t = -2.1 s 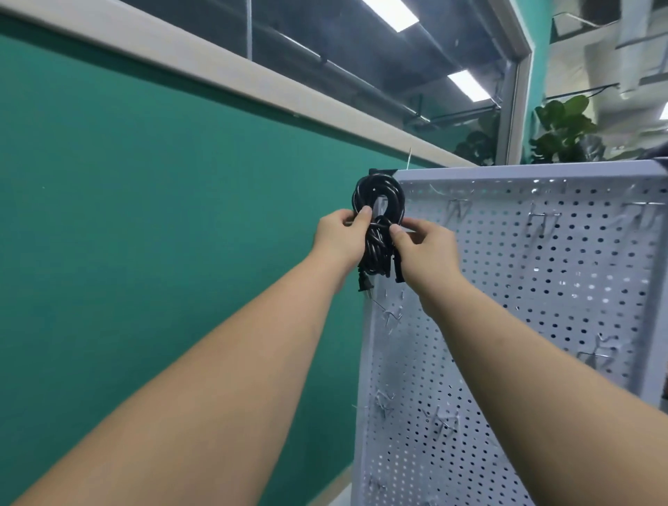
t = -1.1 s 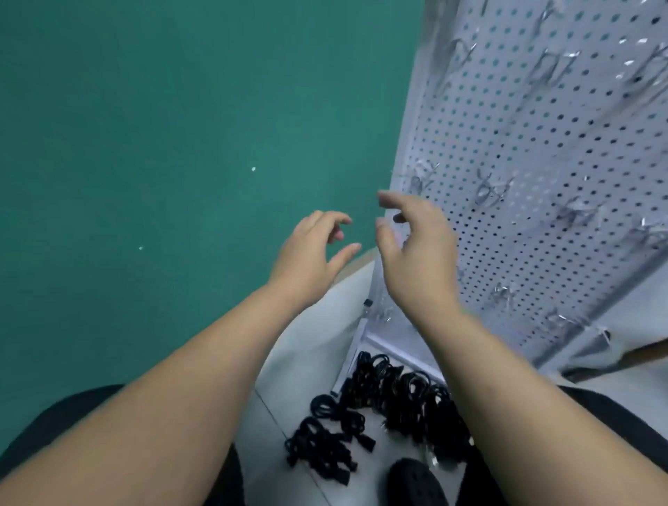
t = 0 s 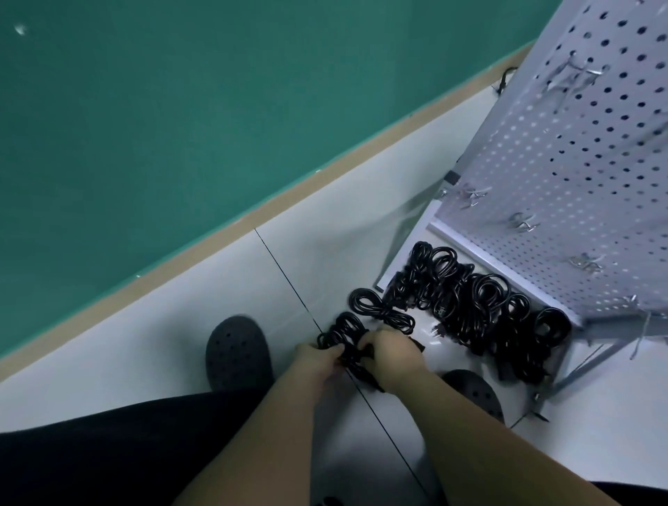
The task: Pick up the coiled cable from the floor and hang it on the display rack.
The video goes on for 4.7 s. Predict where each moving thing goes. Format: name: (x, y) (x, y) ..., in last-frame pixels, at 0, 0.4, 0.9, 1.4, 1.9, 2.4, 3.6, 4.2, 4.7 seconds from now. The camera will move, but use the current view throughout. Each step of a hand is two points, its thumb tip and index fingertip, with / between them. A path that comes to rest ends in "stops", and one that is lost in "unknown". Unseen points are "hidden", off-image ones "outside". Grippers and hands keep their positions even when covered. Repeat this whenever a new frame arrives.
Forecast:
coiled black power cable: (348, 340) (334, 345) (419, 190) hidden hidden hidden hidden hidden hidden
small coiled black power cable: (365, 384) (365, 384) (365, 384) (365, 384) (365, 384) (365, 384) (365, 384) (371, 349) (360, 349)
left hand: (346, 350)/(332, 352) (318, 332)/(315, 327) (398, 159)/(400, 143) unknown
right hand: (366, 355)/(359, 343) (347, 349)/(351, 340) (430, 208)/(429, 175) unknown

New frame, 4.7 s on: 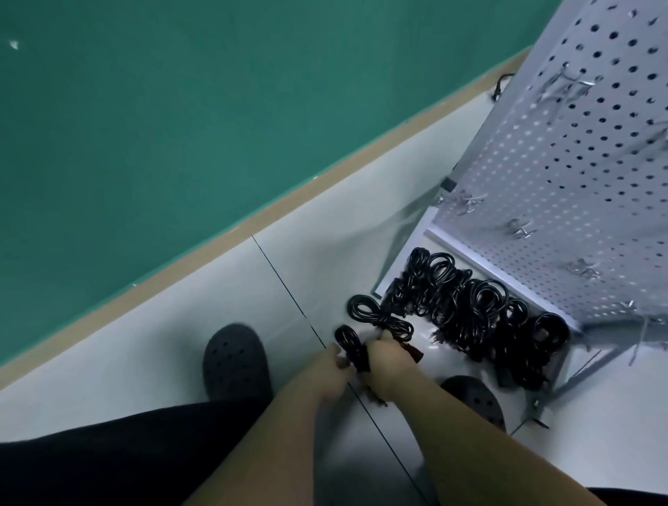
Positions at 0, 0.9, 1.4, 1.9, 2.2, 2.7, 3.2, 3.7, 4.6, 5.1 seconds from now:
small coiled black power cable: (358, 357) (601, 210) hidden hidden hidden hidden hidden hidden hidden hidden
coiled black power cable: (381, 318) (381, 318) (381, 318) (381, 318) (381, 318) (381, 318) (381, 318) (381, 318) (377, 319) (378, 337)
left hand: (351, 371)/(347, 354) (600, 209)/(587, 173) unknown
right hand: (364, 375)/(373, 347) (593, 236)/(583, 210) unknown

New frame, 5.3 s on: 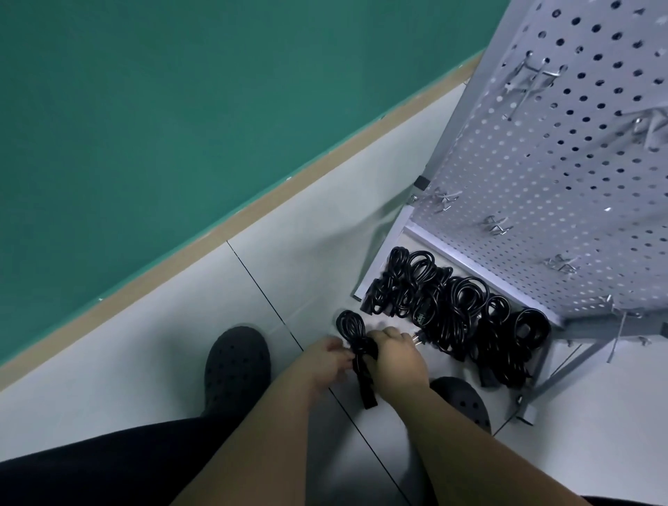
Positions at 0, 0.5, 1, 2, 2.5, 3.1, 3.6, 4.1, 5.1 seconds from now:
coiled black power cable: (360, 352) (374, 309) outside hidden hidden hidden hidden hidden hidden
oval coiled black cable: (523, 344) (523, 344) (523, 344) (523, 344) (523, 344) (523, 344) (523, 344) (522, 343) (545, 328)
left hand: (352, 358)/(348, 347) (367, 303)/(357, 290) outside unknown
right hand: (369, 354)/(369, 333) (384, 309)/(374, 298) outside unknown

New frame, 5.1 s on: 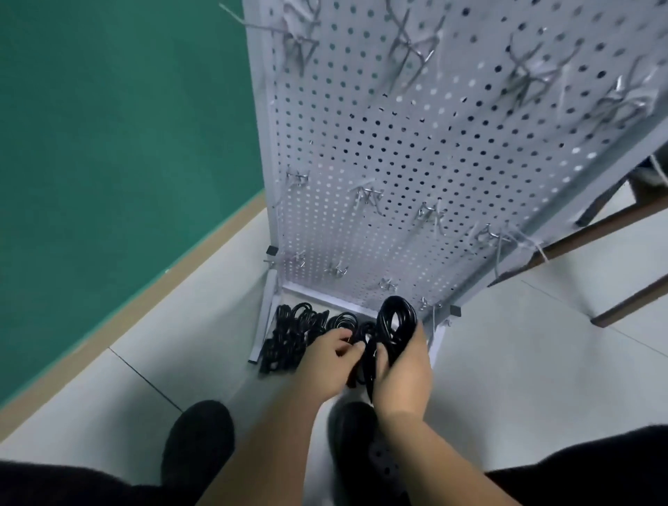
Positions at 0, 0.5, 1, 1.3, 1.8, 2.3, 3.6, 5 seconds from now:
oval coiled black cable: (394, 334) (354, 254) (340, 43) outside outside outside hidden outside
loosely coiled black power cable: (365, 342) (365, 342) (365, 342) (365, 342) (365, 342) (365, 342) (365, 342) (338, 290)
left hand: (363, 343)/(354, 333) (342, 246)/(357, 246) outside outside outside outside (327, 379)/(327, 361) (343, 300)/(349, 295)
right hand: (383, 343)/(412, 320) (341, 269)/(384, 214) (329, 47)/outside outside outside outside (375, 373)/(390, 371) (362, 308)/(359, 288)

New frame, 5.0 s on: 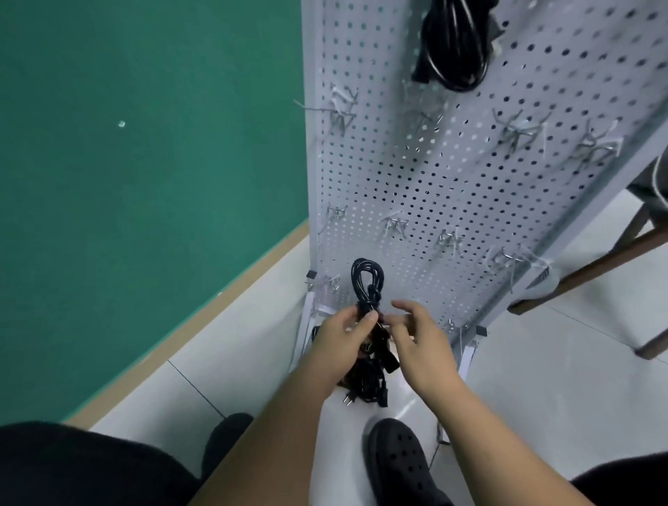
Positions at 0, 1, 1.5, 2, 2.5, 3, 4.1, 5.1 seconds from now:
loosely coiled black power cable: (369, 308) (443, 238) (570, 18) (544, 22) (540, 53) stops
large coiled black cable: (367, 381) (367, 381) (367, 381) (367, 381) (367, 381) (367, 381) (376, 339) (542, 265)
left hand: (375, 311)/(380, 308) (452, 248)/(452, 215) outside outside (475, 156)/(468, 136) (350, 372)/(343, 365) (359, 363)/(348, 353) (454, 241)/(450, 229)
right hand: (391, 319)/(389, 303) (459, 242)/(474, 219) outside outside (610, 123)/(622, 80) (419, 385)/(424, 373) (369, 369)/(385, 357) (490, 281)/(499, 248)

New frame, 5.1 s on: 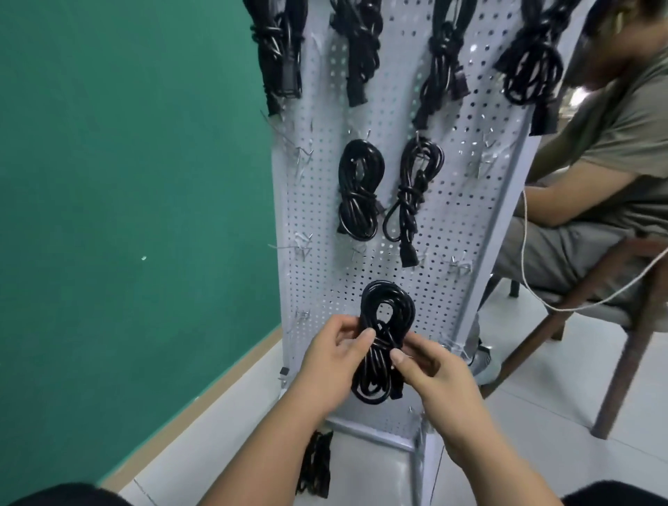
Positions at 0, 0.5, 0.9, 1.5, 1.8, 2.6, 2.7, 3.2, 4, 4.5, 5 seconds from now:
large coiled black cable: (382, 340) (470, 229) (474, 161) (469, 200) stops
thin coiled black cable: (323, 464) (323, 464) (323, 464) (323, 464) (323, 464) (323, 464) (323, 464) (322, 467) (334, 412) (327, 357) (294, 268)
left hand: (369, 331)/(368, 323) (456, 233)/(454, 211) (468, 160)/(454, 152) (466, 232)/(447, 192) (419, 302)/(414, 271) (297, 467)/(294, 453) (297, 470)/(294, 456) (293, 475)/(291, 464) (324, 400)/(323, 395) (311, 346)/(317, 338) (280, 266)/(281, 253)
right hand: (394, 357)/(396, 334) (487, 244)/(493, 214) (496, 163)/(497, 149) (487, 216)/(501, 193) (468, 298)/(477, 269) (333, 457)/(346, 444) (329, 453)/(346, 445) (310, 456)/(323, 464) (319, 411)/(321, 402) (316, 367)/(316, 346) (294, 277)/(293, 256)

